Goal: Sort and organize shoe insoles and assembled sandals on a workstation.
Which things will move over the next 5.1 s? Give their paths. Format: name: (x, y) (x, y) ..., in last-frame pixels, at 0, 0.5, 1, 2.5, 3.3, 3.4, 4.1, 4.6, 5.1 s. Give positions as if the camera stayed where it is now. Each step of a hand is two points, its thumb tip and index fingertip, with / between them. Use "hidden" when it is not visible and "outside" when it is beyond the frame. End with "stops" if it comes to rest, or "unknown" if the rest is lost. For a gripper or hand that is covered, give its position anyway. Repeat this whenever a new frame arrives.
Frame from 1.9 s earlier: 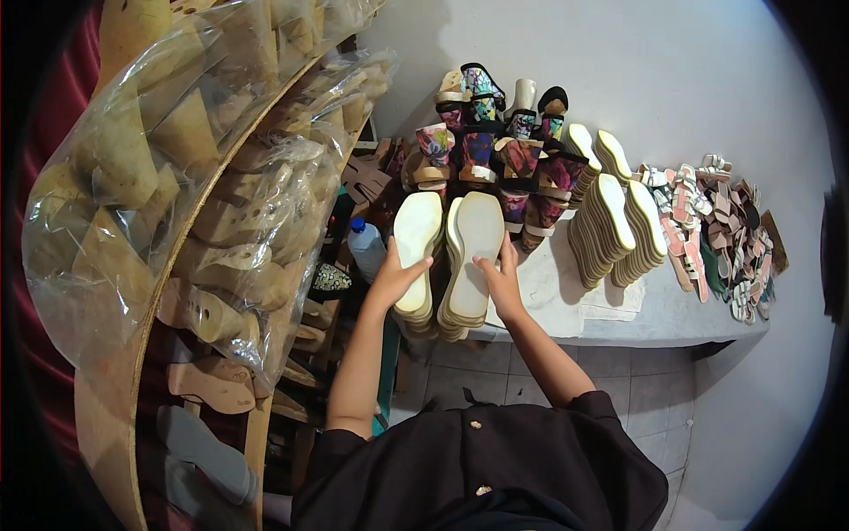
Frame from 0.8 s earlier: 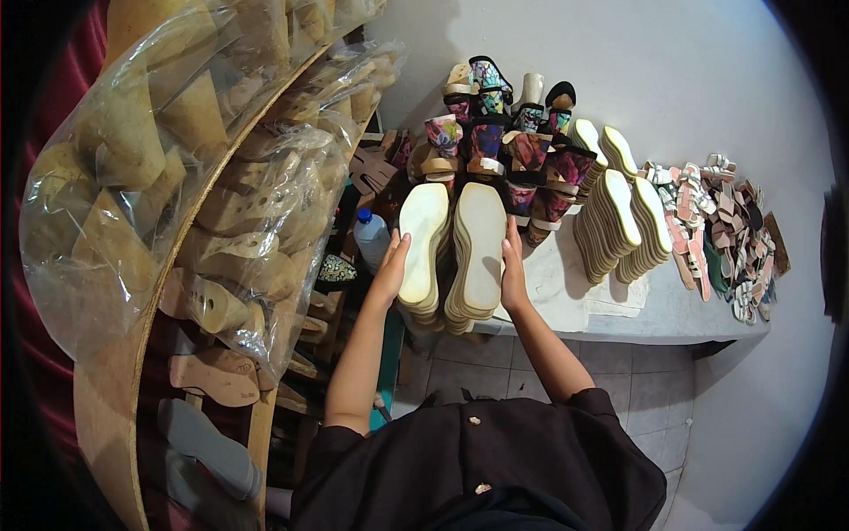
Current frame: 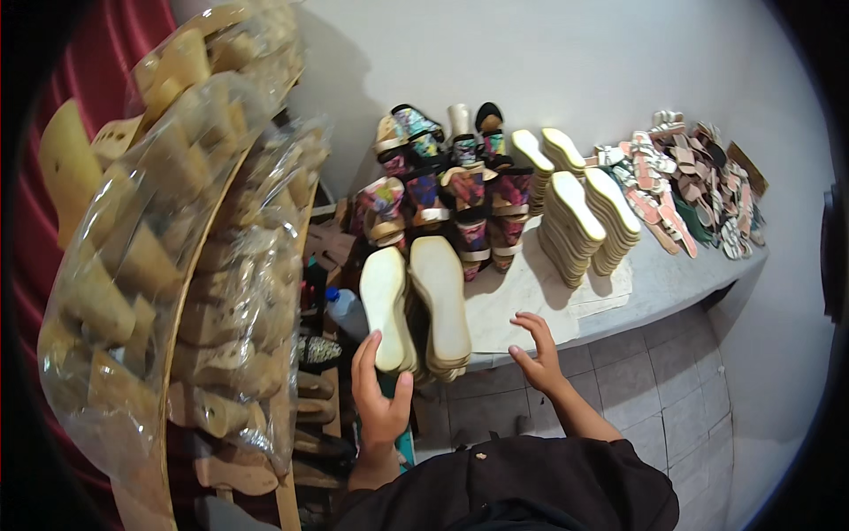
white sandal with pink sole: (677, 228) (677, 228) (677, 228) (667, 232) (649, 251) (645, 255) (655, 261) stops
white sandal with pink sole: hidden hidden (664, 195) (664, 195) (664, 195) (663, 201) (708, 211) (717, 239) (697, 275)
left hand: (407, 373)/(376, 337) (555, 378)/(538, 346) (670, 334)/(675, 317) (660, 259)/(653, 250) (637, 243)/(630, 242) (632, 249)/(625, 248) (656, 264)/(636, 251) (681, 253)/(676, 250) (675, 278)/(666, 278)
right hand: (516, 348)/(518, 320) (644, 350)/(651, 335) (713, 360)/(719, 348) (676, 263)/(679, 243) (663, 231)/(658, 228) (660, 222)/(661, 220) (714, 224)/(711, 225) (705, 242)/(697, 233) (691, 283)/(677, 273)

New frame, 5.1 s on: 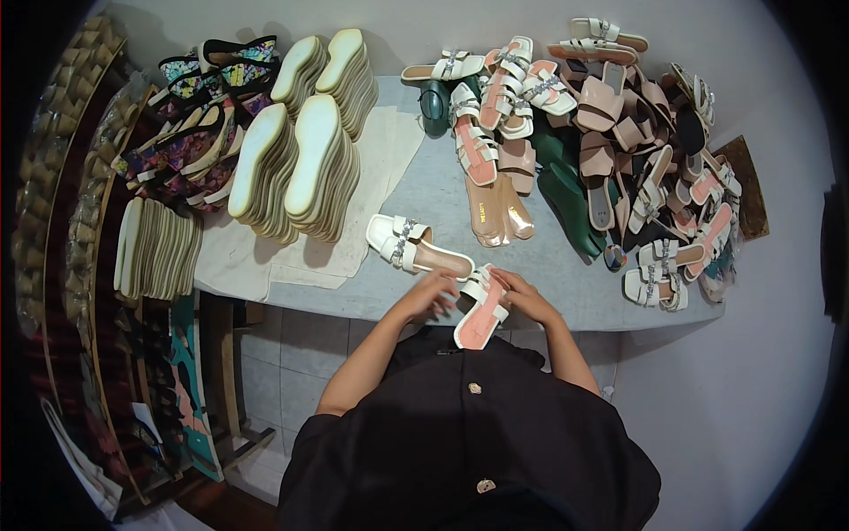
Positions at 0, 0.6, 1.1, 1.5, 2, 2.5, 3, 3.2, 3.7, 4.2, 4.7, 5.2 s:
white sandal with pink sole: (421, 250) (417, 249) (427, 251) (425, 251) (421, 255) (422, 258) (403, 260) (389, 248) (390, 252) (390, 245) (393, 243) (394, 218)
white sandal with pink sole: (480, 308) (480, 235) (478, 264) (454, 252) (444, 255) (442, 255) (417, 241) (395, 230) (397, 232) (399, 224) (399, 223) (397, 201)
left hand: (453, 287)/(455, 277) (420, 261)/(412, 229) (398, 266)/(388, 218) (405, 279)/(388, 228) (409, 284)/(395, 235) (412, 288)/(398, 241) (408, 290)/(369, 263) (403, 282)/(357, 268) (405, 280)/(360, 265) (405, 276)/(360, 262) (412, 273)/(364, 258) (475, 206)/(449, 171)
right hand: (502, 304)/(493, 276) (504, 269)/(506, 250) (505, 259)/(504, 245) (474, 242)/(469, 225) (465, 241)/(466, 231) (467, 238)/(474, 218) (494, 226)/(502, 209) (493, 230)/(502, 214) (486, 247)/(493, 228) (485, 251)/(492, 232) (491, 244)/(499, 224) (502, 240)/(513, 223)

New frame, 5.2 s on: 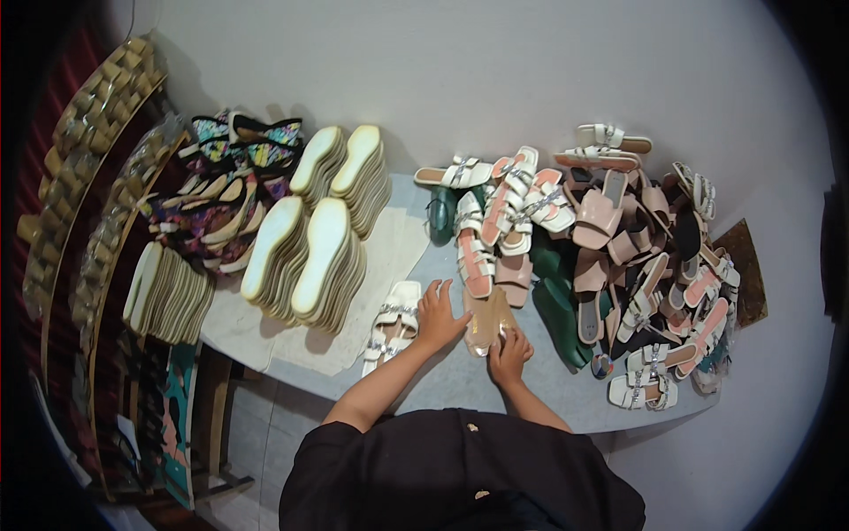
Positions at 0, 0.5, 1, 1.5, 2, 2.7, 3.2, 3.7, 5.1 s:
nested pair of white sandals: (474, 247) (470, 226) (437, 295) (425, 309) (486, 289) (476, 315) (451, 327) (392, 325) (410, 213)
left hand: (469, 315)/(448, 281) (485, 260)/(483, 228) (419, 305)/(425, 279) (405, 326)/(413, 299) (455, 346)/(456, 307) (434, 334)/(452, 316) (433, 332)/(437, 312) (380, 328)/(377, 315) (413, 227)/(392, 221)
right hand: (493, 346)/(505, 331) (487, 350)/(500, 335) (494, 270)/(504, 266) (440, 265)/(448, 265) (509, 270)/(533, 257) (537, 312)/(531, 235) (496, 277)/(502, 251) (419, 329)/(423, 317) (421, 230)/(425, 217)

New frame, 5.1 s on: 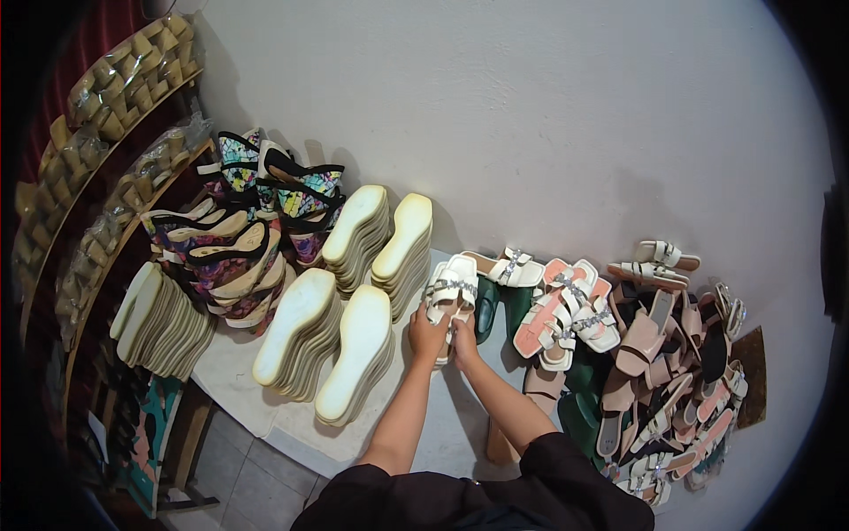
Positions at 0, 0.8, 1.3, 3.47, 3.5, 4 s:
nested pair of white sandals: (450, 299) (446, 290) (445, 282) (434, 280) (434, 280) (428, 276)
stack of yellow-edged insoles: (405, 250) (405, 250) (405, 250) (380, 244) stops
left hand: (451, 316)/(428, 304) (433, 341)/(419, 321) (427, 331)/(415, 310) (398, 311)/(377, 307) (397, 310)/(375, 307) (408, 315)/(391, 307)
right hand: (458, 319)/(464, 304) (440, 317)/(453, 310) (434, 307)/(450, 306) (428, 303)/(444, 303) (428, 303)/(442, 303) (422, 302)/(434, 298)

